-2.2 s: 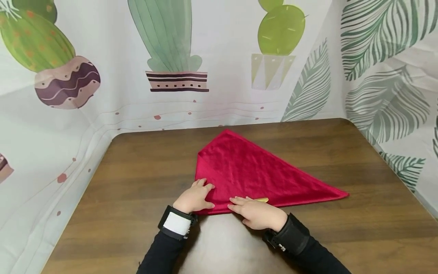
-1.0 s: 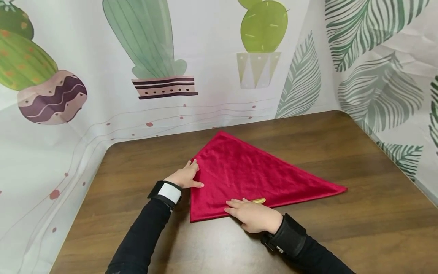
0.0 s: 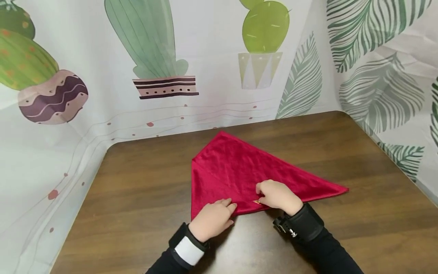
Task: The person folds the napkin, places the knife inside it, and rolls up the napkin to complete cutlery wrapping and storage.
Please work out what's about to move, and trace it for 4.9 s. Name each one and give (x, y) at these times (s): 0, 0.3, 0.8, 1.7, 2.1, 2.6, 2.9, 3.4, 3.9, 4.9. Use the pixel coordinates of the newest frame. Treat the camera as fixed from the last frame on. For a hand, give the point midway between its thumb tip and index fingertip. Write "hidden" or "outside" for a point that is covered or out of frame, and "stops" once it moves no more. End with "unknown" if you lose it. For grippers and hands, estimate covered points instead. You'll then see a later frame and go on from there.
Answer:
red cloth napkin: (241, 177) (241, 177) (241, 177) (241, 177) (239, 178) (238, 178) (238, 177) (236, 176) (232, 176) (231, 175)
left hand: (231, 214) (244, 222) (250, 221) unknown
right hand: (256, 198) (262, 201) (261, 201) (332, 184) (336, 192) (320, 178) (297, 169) (266, 180) (260, 185) (245, 193)

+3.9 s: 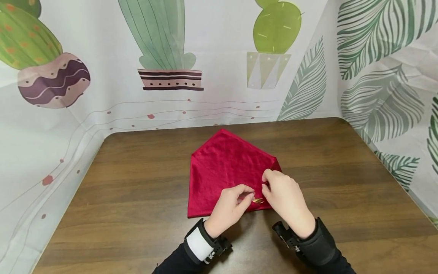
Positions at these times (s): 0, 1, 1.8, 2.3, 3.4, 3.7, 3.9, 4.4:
left hand: (251, 195) (243, 194) (221, 200) (205, 209) (192, 211) (191, 212) stops
right hand: (262, 185) (247, 192) (247, 174) (250, 157) (241, 152) stops

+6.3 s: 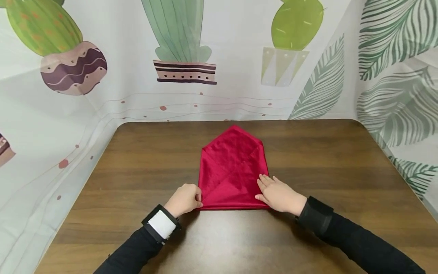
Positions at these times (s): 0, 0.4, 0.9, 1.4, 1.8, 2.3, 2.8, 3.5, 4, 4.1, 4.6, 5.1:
left hand: (198, 204) (198, 203) (216, 207) (221, 205) (216, 202) (207, 197) (208, 193) (201, 195) (199, 194) (199, 194) (201, 189) (201, 186)
right hand: (254, 189) (260, 205) (254, 205) (245, 202) (247, 203) (251, 198) (249, 192) (255, 196) (258, 197) (258, 197) (253, 186) (251, 181)

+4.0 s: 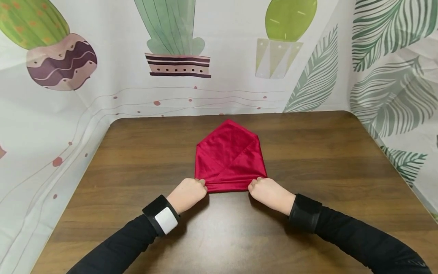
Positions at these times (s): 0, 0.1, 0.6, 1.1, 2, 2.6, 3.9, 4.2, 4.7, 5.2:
red cloth napkin: (230, 159) (230, 159) (229, 157) (228, 157) (229, 154) (230, 153) (230, 150) stops
left hand: (196, 189) (195, 189) (198, 184) (198, 181) (219, 181) (224, 177) (221, 170) (221, 169) (220, 172) (219, 167)
right hand: (254, 190) (254, 190) (249, 180) (247, 175) (243, 179) (236, 175) (233, 172) (233, 171) (234, 170) (235, 166)

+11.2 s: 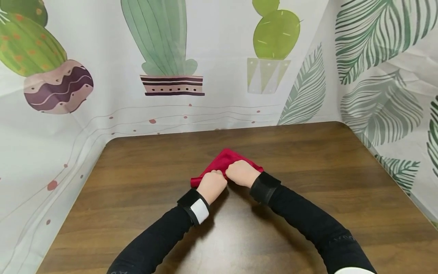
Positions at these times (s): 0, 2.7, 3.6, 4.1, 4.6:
red cloth napkin: (224, 164) (225, 166) (225, 169) (226, 169) (223, 174)

